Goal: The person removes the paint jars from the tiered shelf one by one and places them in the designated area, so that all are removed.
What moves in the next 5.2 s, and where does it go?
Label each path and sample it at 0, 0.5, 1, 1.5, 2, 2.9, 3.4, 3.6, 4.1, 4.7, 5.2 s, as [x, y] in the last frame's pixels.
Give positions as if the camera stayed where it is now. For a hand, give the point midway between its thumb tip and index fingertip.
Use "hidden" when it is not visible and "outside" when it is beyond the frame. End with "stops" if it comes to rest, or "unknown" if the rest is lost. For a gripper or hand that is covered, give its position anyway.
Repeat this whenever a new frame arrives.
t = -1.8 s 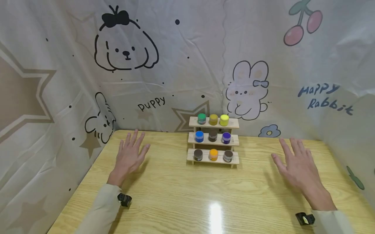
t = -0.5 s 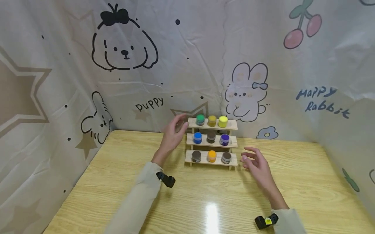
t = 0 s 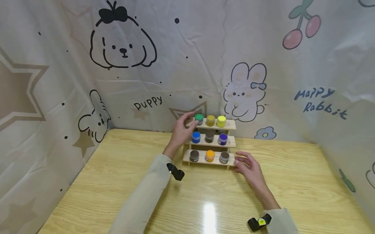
green paint jar: [199, 119] [199, 119] [192, 120] [178, 125] [174, 136] [174, 145] stops
left hand: [196, 117] [199, 116] [192, 118] [178, 124] [174, 135] [175, 143] [176, 143] [176, 142] [178, 136] [192, 125] [202, 121]

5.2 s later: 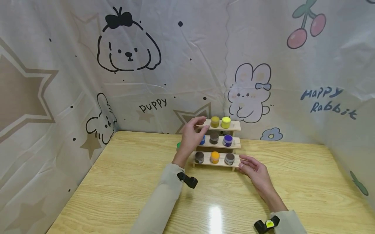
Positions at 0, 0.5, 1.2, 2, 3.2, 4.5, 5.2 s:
ochre paint jar: [215, 122] [215, 122] [215, 121] [207, 120] [175, 132] [169, 146] [169, 146]
left hand: [207, 122] [214, 119] [214, 119] [207, 118] [175, 130] [169, 144] [168, 140]

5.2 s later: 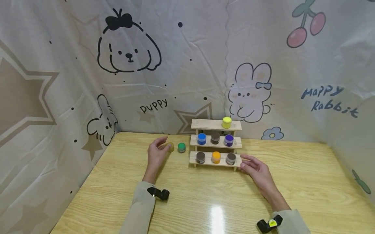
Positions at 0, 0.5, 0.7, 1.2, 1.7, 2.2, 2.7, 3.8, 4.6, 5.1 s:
bright yellow paint jar: [227, 122] [227, 122] [227, 122] [227, 122] [227, 122] [227, 122] [226, 122] [201, 124] [167, 136] [158, 143]
left hand: [169, 141] [180, 132] [188, 129] [208, 121] [224, 119] [226, 119] [226, 119] [201, 122] [168, 134] [159, 141]

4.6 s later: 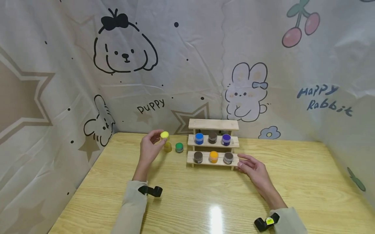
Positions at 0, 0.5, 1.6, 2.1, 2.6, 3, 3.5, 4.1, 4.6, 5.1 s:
bright yellow paint jar: [165, 136] [155, 143] [155, 147] stops
blue paint jar: [199, 138] [199, 138] [199, 138] [199, 138] [199, 138] [199, 138] [199, 138] [199, 139] [196, 139] [185, 141]
left hand: [165, 135] [157, 141] [156, 144] [158, 136] [170, 134] [182, 135] [194, 135] [198, 136] [196, 137] [186, 139]

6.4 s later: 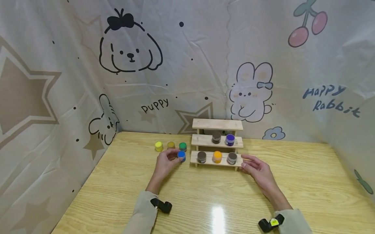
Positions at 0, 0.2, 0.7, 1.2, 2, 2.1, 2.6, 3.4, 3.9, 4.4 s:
dark brown paint jar: [216, 138] [216, 138] [216, 138] [216, 138] [216, 138] [216, 138] [216, 137] [216, 137] [209, 138] [197, 138]
left hand: [181, 154] [181, 154] [182, 154] [184, 148] [209, 136] [212, 135] [216, 135] [215, 136] [209, 136] [197, 137]

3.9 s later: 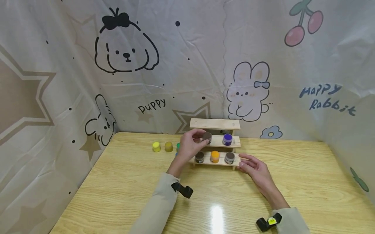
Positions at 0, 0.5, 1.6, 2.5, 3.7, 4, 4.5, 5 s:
dark brown paint jar: [207, 138] [195, 138] [170, 146] [167, 156] stops
left hand: [206, 136] [194, 137] [170, 145] [167, 155] [168, 143] [175, 143] [194, 141] [211, 138]

